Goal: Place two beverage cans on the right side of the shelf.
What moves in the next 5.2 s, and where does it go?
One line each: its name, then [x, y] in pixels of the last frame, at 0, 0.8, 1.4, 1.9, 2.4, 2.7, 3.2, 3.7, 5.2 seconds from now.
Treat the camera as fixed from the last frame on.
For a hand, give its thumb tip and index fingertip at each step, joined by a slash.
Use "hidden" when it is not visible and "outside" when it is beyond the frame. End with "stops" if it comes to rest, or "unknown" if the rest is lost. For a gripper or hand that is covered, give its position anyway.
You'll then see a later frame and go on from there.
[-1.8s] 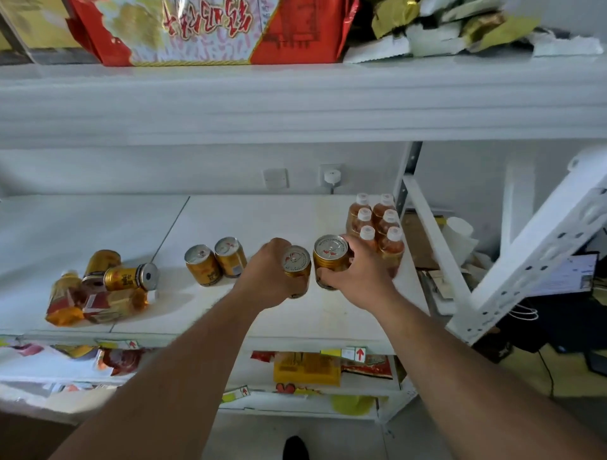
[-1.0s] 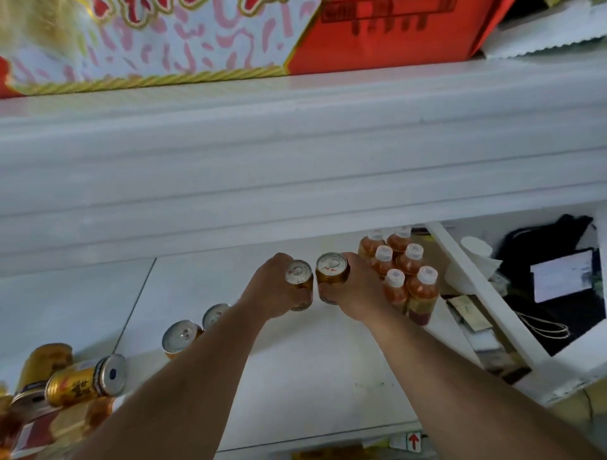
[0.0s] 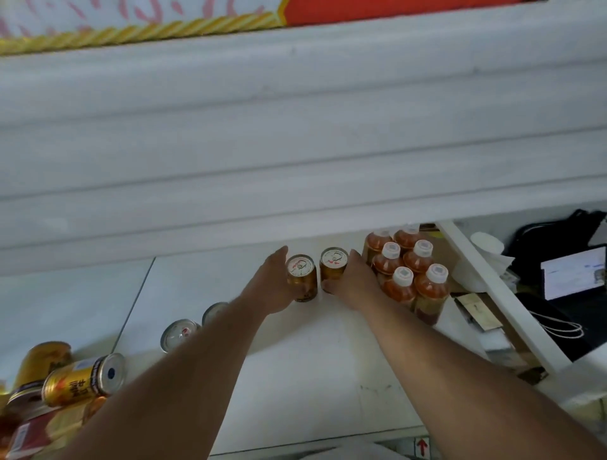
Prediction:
gold beverage can: [180, 337] [180, 337] [180, 337] [180, 337] [180, 337] [180, 337] [187, 342] [180, 348] outside
gold beverage can: [214, 313] [214, 313] [214, 313] [214, 313] [214, 313] [214, 313] [226, 326] [225, 323] outside
left hand: [307, 288]/[282, 247] [300, 393]/[273, 329] outside/[171, 459] outside [153, 449]/[112, 385] [173, 401]/[133, 347] [188, 369]/[172, 335] [181, 369]/[163, 340] outside
right hand: [321, 285]/[348, 260] [316, 389]/[326, 328] outside/[273, 430] outside/[202, 457] [186, 422]/[233, 354] [196, 381]/[226, 336] [205, 354]/[235, 303] [202, 346]/[223, 307] outside

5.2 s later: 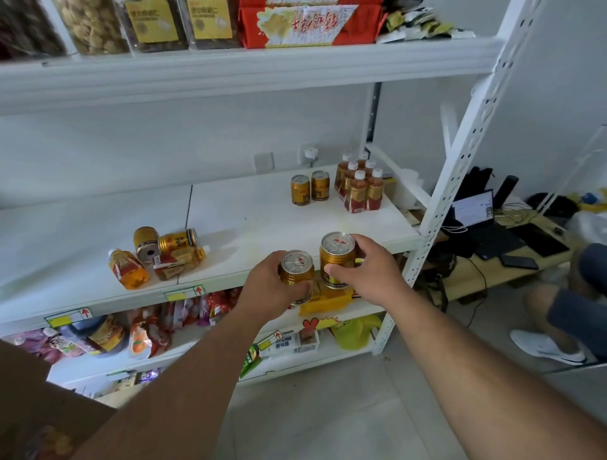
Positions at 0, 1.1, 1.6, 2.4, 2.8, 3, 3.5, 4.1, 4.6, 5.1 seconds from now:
gold beverage can: [297, 275] [314, 215] [307, 200] stops
gold beverage can: [338, 259] [347, 204] [332, 193] [326, 195] stops
left hand: [310, 284]/[295, 256] [326, 217]/[311, 199] [317, 204]/[307, 188] [316, 202]/[304, 186] [319, 201]/[293, 186] [314, 202]/[288, 187] [299, 221]/[282, 203] [275, 268]/[253, 244] [255, 313]/[239, 298] [164, 295]/[140, 276]
right hand: [325, 267]/[337, 240] [340, 205]/[349, 187] [329, 199]/[332, 187] [318, 199]/[322, 185] [321, 198]/[325, 184] [321, 197]/[325, 185] [307, 219]/[313, 198] [286, 264]/[291, 239] [262, 309]/[268, 285] [184, 284]/[198, 258]

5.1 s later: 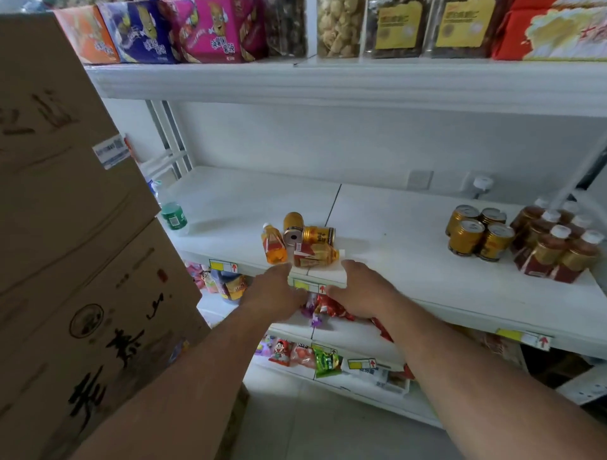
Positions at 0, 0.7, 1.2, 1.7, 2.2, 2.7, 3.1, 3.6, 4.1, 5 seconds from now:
gold beverage can: [293, 227] [293, 227] [293, 227] [299, 224] [301, 225] [300, 209] [307, 197] [319, 207] [346, 244] [481, 282]
gold beverage can: [319, 236] [319, 236] [319, 236] [315, 236] [316, 235] [327, 217] [339, 209] [360, 227] [390, 280] [544, 328]
left hand: [306, 290]/[290, 262] [293, 230]/[286, 221] [291, 216]/[284, 208] [297, 217]/[290, 220] [304, 209]/[300, 214] [305, 201]/[296, 205] [313, 187]/[306, 183] [323, 203]/[317, 190] [352, 248]/[343, 221] [506, 296]/[482, 255]
right hand: [325, 287]/[341, 265] [308, 239]/[317, 230] [309, 230]/[318, 214] [317, 236]/[320, 218] [315, 241]/[321, 227] [320, 223]/[332, 212] [330, 210]/[343, 201] [345, 231]/[366, 216] [371, 284]/[399, 268] [525, 333]/[564, 314]

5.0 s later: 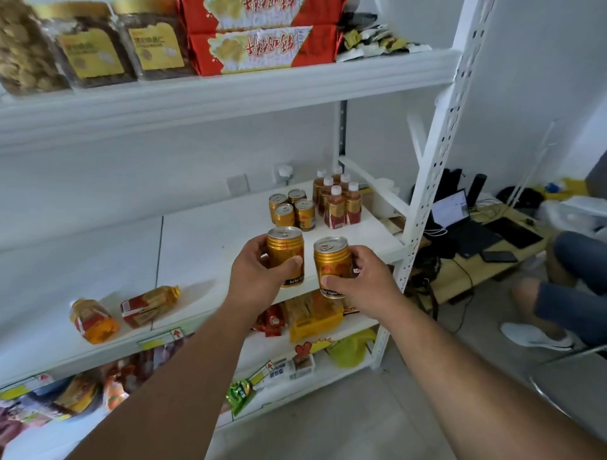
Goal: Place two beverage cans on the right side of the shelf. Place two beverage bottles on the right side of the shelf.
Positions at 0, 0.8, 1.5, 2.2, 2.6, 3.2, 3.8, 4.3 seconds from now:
gold beverage can: [285, 255] [303, 215] [295, 224] [289, 230] stops
gold beverage can: [334, 267] [334, 219] [318, 222] [311, 225] stops
left hand: [298, 258]/[274, 234] [315, 216]/[294, 202] [305, 226]/[286, 214] [301, 236]/[282, 225] [302, 239]/[278, 227] [301, 249]/[281, 232] [304, 318]/[273, 297] [193, 451]/[154, 416]
right hand: [321, 278]/[339, 251] [329, 229]/[335, 206] [315, 230]/[319, 212] [308, 235]/[312, 216] [313, 233]/[319, 217] [324, 243]/[324, 223] [319, 312]/[315, 292] [224, 429]/[223, 372]

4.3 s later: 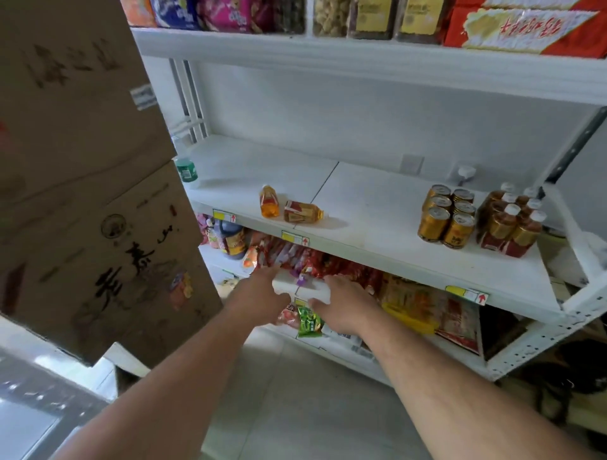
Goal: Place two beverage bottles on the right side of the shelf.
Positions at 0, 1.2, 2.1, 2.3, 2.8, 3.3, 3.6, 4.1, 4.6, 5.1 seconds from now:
amber tea bottle with red label: [268, 202] [268, 202] [270, 202] [269, 198] [285, 185] [309, 205] [315, 230] [365, 280] [486, 305] [502, 254]
amber tea bottle with red label: [303, 212] [303, 212] [295, 203] [298, 198] [320, 181] [349, 203] [358, 231] [419, 292] [556, 324] [560, 273]
left hand: [288, 294]/[279, 264] [280, 203]/[270, 200] [274, 193]/[265, 198] [275, 191]/[267, 195] [290, 183]/[285, 173] [314, 210]/[310, 191] [320, 237]/[317, 210] [372, 296]/[367, 258] [504, 321]/[488, 278] [516, 264]/[501, 233]
right hand: [308, 299]/[325, 273] [297, 205]/[303, 218] [287, 189]/[298, 200] [290, 189]/[300, 197] [311, 175]/[323, 174] [339, 196]/[351, 195] [346, 223]/[360, 220] [400, 287]/[418, 283] [542, 320]/[559, 313] [548, 267]/[561, 263]

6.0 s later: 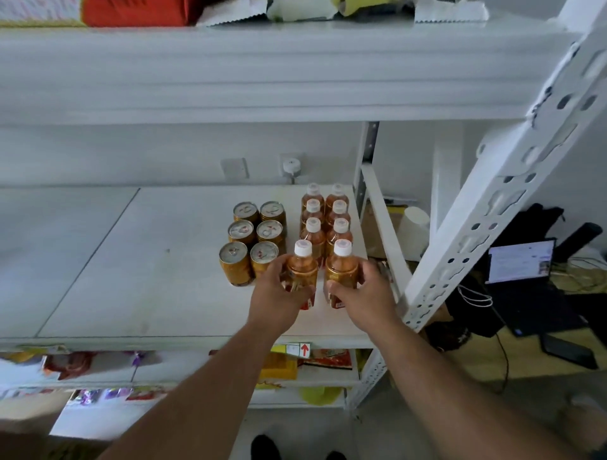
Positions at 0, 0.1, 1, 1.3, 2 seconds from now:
left hand: [314, 286]/[295, 254] [316, 284]/[297, 253] [308, 290]/[298, 267] [308, 284]/[298, 264] [312, 291]/[293, 263]

